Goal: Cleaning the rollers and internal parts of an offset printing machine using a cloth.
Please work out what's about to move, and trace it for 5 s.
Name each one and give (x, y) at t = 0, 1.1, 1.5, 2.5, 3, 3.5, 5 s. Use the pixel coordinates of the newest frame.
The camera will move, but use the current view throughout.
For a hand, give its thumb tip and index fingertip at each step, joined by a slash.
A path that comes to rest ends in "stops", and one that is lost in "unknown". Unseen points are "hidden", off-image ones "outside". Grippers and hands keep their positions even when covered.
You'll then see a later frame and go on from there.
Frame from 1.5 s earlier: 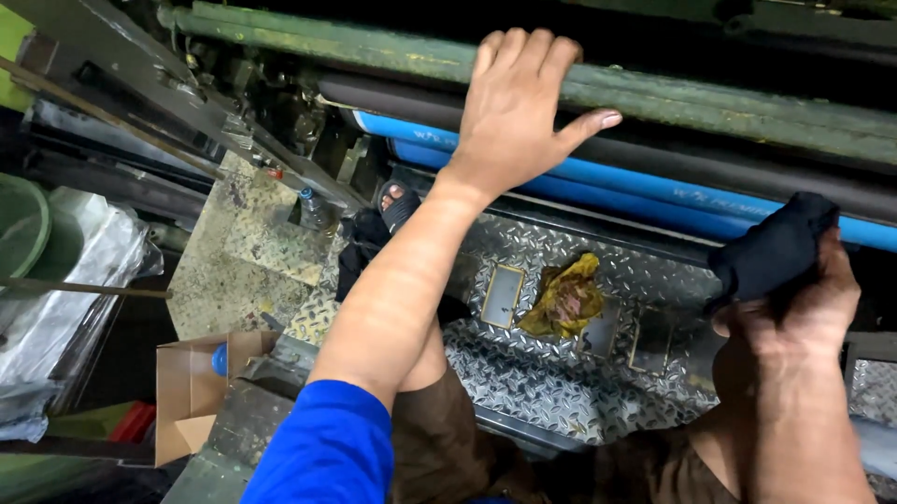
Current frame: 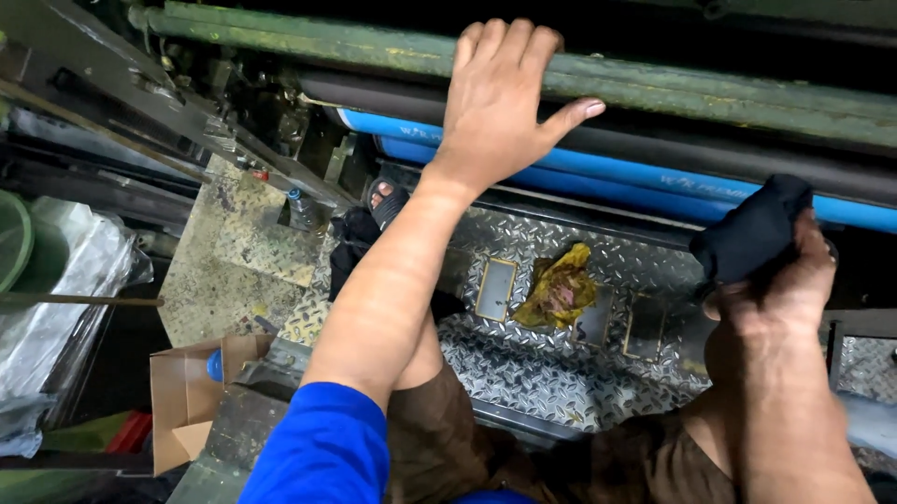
dark navy folded cloth: (753, 235) (737, 249) (738, 248) (611, 335) (595, 316) (612, 325) (677, 248)
left hand: (604, 101)/(554, 44) (551, 121)/(524, 97) (519, 127)/(504, 133) (513, 136)/(497, 138) (517, 133)/(493, 131) (516, 133)/(463, 155) (529, 141)/(495, 118)
right hand: (810, 212)/(779, 204) (805, 232)/(762, 222) (803, 237)/(765, 225) (612, 354)/(608, 332) (619, 333)/(614, 320) (633, 345)/(625, 328) (654, 274)/(695, 228)

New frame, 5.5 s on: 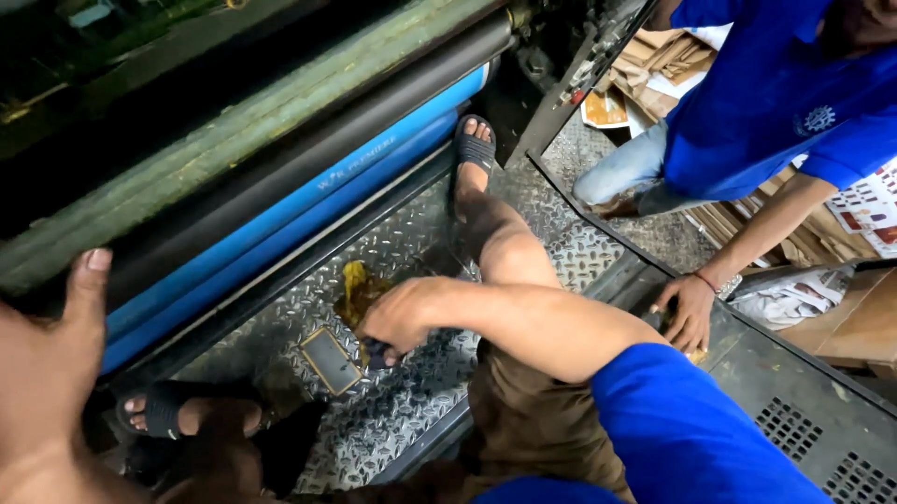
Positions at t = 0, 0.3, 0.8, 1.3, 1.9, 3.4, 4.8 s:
dark navy folded cloth: (377, 353) (371, 307) (368, 307) (375, 301) (386, 149) (379, 299) (373, 309)
left hand: (89, 256)/(24, 272) (82, 258)/(24, 269) (62, 262)/(37, 288) (87, 257)/(21, 275) (84, 247)/(12, 263) (83, 245)/(4, 245) (73, 263)/(76, 267)
right hand: (398, 358)/(398, 346) (395, 321)/(397, 317) (394, 308)/(393, 302) (407, 302)/(398, 294) (385, 168)/(403, 92) (409, 295)/(401, 291) (398, 304)/(397, 303)

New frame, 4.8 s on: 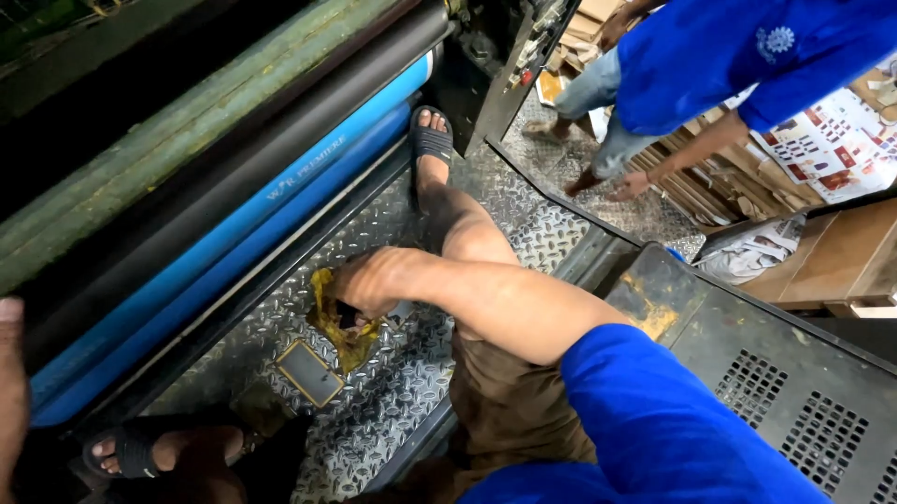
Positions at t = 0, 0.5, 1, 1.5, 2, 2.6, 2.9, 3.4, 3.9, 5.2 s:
left hand: (6, 308)/(14, 312) (26, 309)/(13, 314) (13, 306)/(24, 323) (22, 306)/(24, 323) (21, 314)/(40, 319) (19, 318)/(42, 314) (13, 315)/(40, 322) (15, 308)/(15, 317) (15, 310)/(17, 323) (9, 310)/(12, 330)

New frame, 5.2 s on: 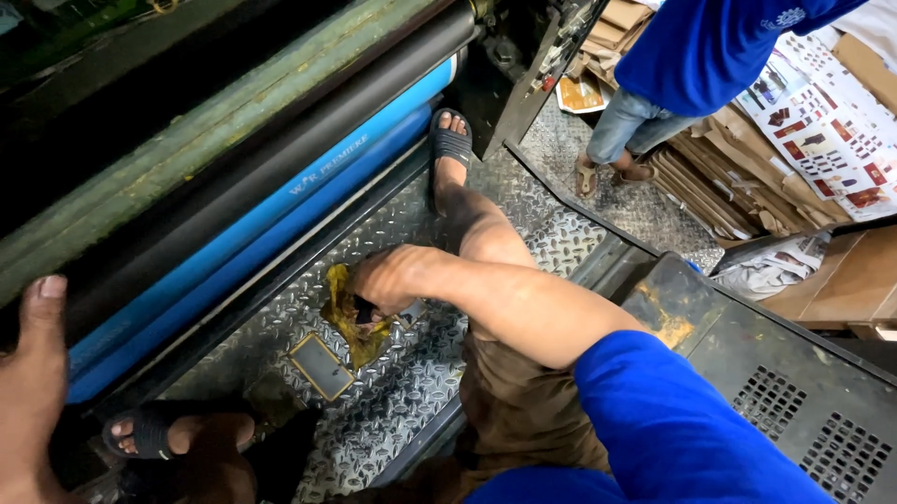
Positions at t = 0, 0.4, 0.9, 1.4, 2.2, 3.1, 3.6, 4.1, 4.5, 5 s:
left hand: (38, 283)/(38, 303) (60, 276)/(16, 295) (57, 276)/(30, 337) (66, 273)/(12, 298) (61, 273)/outside (59, 275)/(1, 301) (54, 274)/(4, 290) (50, 272)/outside (47, 279)/(9, 317) (52, 275)/(17, 325)

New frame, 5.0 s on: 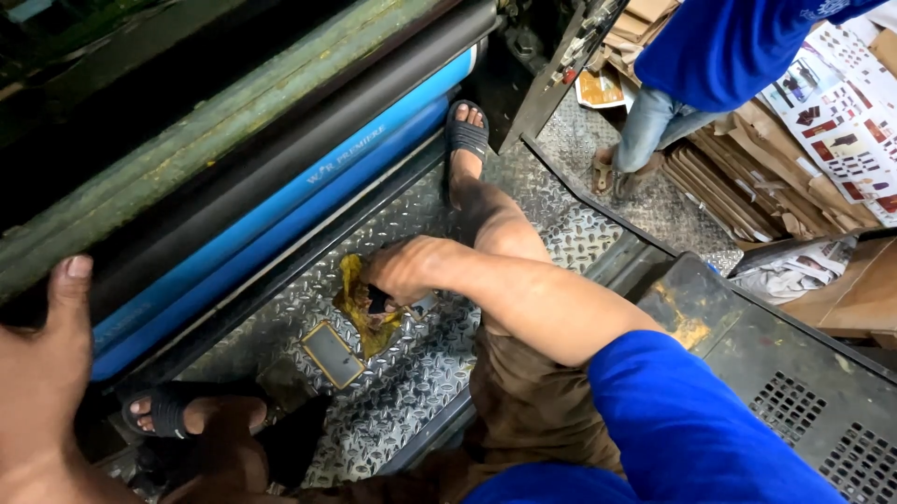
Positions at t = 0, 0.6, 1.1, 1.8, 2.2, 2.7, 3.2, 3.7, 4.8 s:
dark navy folded cloth: (377, 298) (373, 296) (378, 286) (382, 286) (380, 287) (381, 286) (308, 283) (290, 224) (257, 223)
left hand: (69, 262)/(33, 310) (69, 259)/outside (62, 248)/outside (73, 238)/outside (72, 242)/outside (70, 243)/outside (39, 257)/outside (307, 268)/(228, 224) (273, 242)/(232, 234)
right hand: (409, 296)/(402, 294) (401, 300)/(395, 290) (403, 282)/(399, 273) (404, 286)/(380, 266) (405, 288)/(395, 277) (412, 278)/(411, 271) (318, 292)/(306, 263) (311, 191)/(296, 179) (303, 219)/(290, 181)

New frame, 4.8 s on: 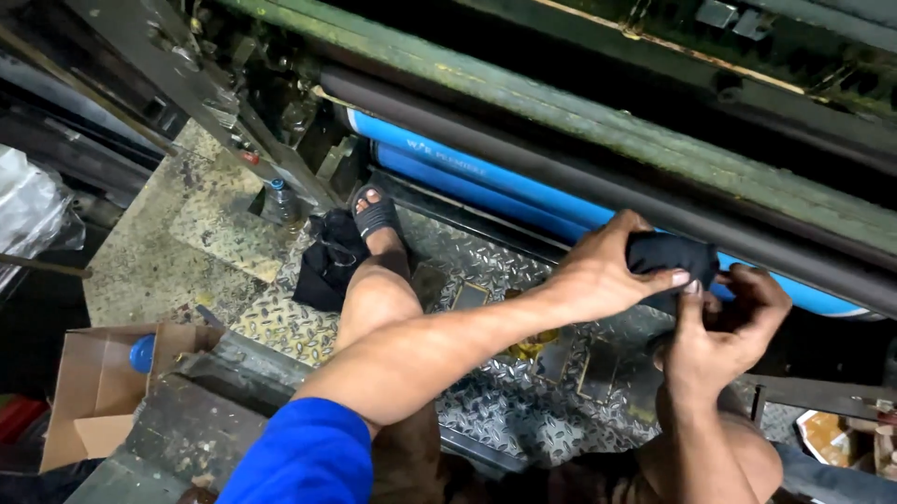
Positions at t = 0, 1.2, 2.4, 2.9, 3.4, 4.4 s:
dark navy folded cloth: (673, 260) (653, 226) (625, 250) (584, 285) (521, 376) (488, 219)
left hand: (676, 284)/(643, 245) (676, 226)/(648, 210) (641, 285)/(621, 241) (619, 297)/(607, 238) (488, 392)/(549, 341) (482, 227)/(476, 187)
right hand: (693, 291)/(736, 272) (697, 191)/(749, 149) (731, 287)/(753, 275) (734, 329)/(740, 311) (562, 393)/(587, 390) (560, 372)/(583, 380)

